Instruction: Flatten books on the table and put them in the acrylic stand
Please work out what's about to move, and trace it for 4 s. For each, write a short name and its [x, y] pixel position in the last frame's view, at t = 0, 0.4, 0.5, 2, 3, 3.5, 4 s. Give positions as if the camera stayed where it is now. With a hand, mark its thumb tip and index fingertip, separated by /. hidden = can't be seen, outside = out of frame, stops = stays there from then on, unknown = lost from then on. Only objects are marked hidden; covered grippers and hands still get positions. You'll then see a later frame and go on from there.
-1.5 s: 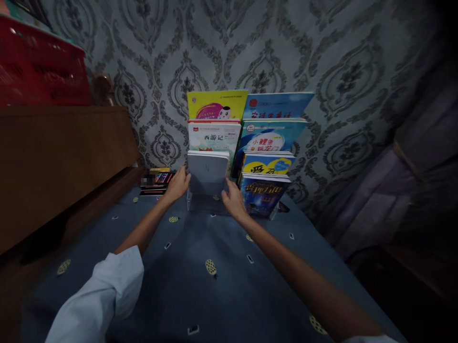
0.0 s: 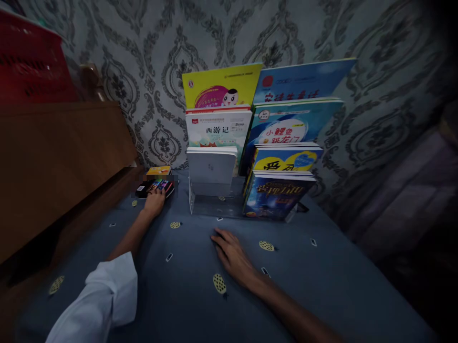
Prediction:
red folk culture book with black back cover: [155, 190] [153, 206] [152, 212] [240, 269] [240, 266] [241, 269] [243, 269]
left hand: [160, 196]/[163, 190] [155, 217]/[162, 209] [152, 225]/[162, 218] [205, 288]/[235, 286] [216, 245]/[220, 228] [212, 283]/[224, 265] [219, 292]/[228, 280]
right hand: [218, 247]/[209, 238] [217, 247]/[208, 238] [216, 247]/[208, 238] [222, 245]/[216, 230] [246, 248]/[238, 232] stops

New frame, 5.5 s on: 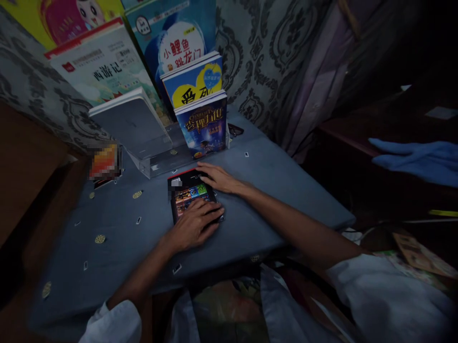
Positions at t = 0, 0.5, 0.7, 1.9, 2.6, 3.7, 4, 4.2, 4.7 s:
red folk culture book with black back cover: [193, 198] [196, 204] [199, 219] [182, 186] [188, 193] [191, 199] stops
left hand: [219, 225]/[229, 213] [193, 217]/[193, 197] [196, 232]/[196, 208] [150, 197]/[166, 187] [167, 198]/[165, 188] [171, 190]/[172, 181] stops
right hand: [201, 178]/[193, 170] [204, 200]/[194, 190] [213, 225]/[200, 204] [202, 184]/[201, 184] [196, 181]/[196, 183] [200, 186]/[197, 183] [190, 185]/[184, 180] [180, 188]/[171, 181] [198, 177]/[188, 173]

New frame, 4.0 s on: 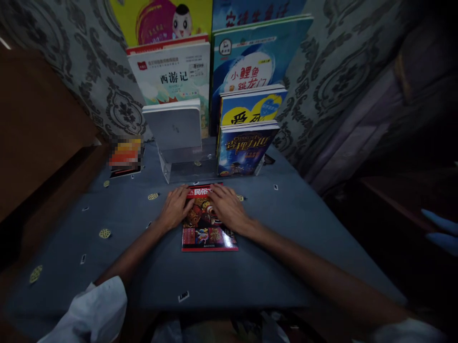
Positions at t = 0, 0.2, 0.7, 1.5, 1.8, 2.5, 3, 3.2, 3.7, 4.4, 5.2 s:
left hand: [192, 199]/[193, 192] [192, 199]/[193, 191] [192, 199]/[193, 191] [202, 197]/[207, 189] [216, 197]/[223, 192] [224, 215]/[233, 210] [228, 254]/[244, 248] [229, 260]/[245, 253] [183, 197]/[189, 188] [181, 245]/[190, 231] [184, 254]/[190, 247]
right hand: [212, 202]/[205, 195] [199, 202]/[191, 192] [221, 196]/[210, 189] [227, 188]/[218, 182] [227, 188]/[218, 182] [227, 191]/[217, 184] [225, 192]/[215, 184] [223, 195]/[214, 187] [219, 201]/[213, 190] [219, 201]/[214, 190] [225, 217]/[216, 210]

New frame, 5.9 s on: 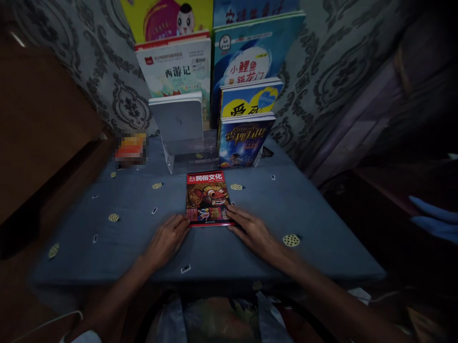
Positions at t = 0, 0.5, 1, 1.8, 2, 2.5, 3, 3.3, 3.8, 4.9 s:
left hand: [188, 228]/[193, 223] [190, 221]/[194, 219] [190, 197]/[194, 193] [204, 177]/[208, 176] [209, 176]/[214, 175] [215, 176]/[222, 170] [215, 177]/[223, 170] [215, 177]/[222, 170] [215, 176]/[220, 170] [196, 178]/[201, 173]
right hand: [230, 225]/[221, 211] [229, 219]/[221, 206] [230, 220]/[222, 206] [231, 220]/[222, 206] [230, 219]/[222, 207] [229, 220]/[222, 207] [230, 213]/[222, 204] [225, 196]/[219, 188] [223, 176]/[216, 171] [222, 176]/[216, 172]

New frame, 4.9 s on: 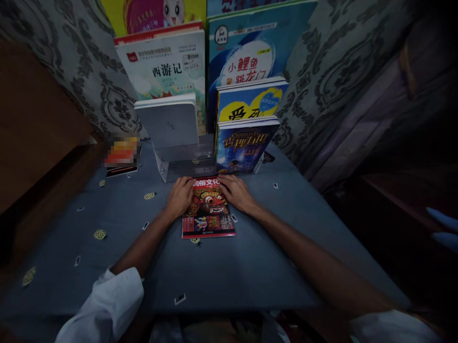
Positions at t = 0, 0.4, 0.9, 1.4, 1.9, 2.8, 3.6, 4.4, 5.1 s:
right hand: [220, 184]/[213, 179] [220, 185]/[213, 179] [220, 185]/[213, 179] [220, 185]/[213, 179] [220, 185]/[213, 179] [222, 191]/[215, 183] [223, 193]/[215, 185] [223, 193]/[216, 185] [221, 206]/[215, 195]

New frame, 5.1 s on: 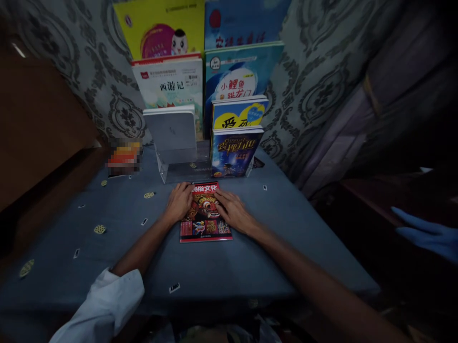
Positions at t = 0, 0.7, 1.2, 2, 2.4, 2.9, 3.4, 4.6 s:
right hand: [216, 204]/[211, 194] [221, 250]/[215, 230] [222, 253]/[215, 233] [217, 212]/[212, 202] [216, 194]/[211, 186] stops

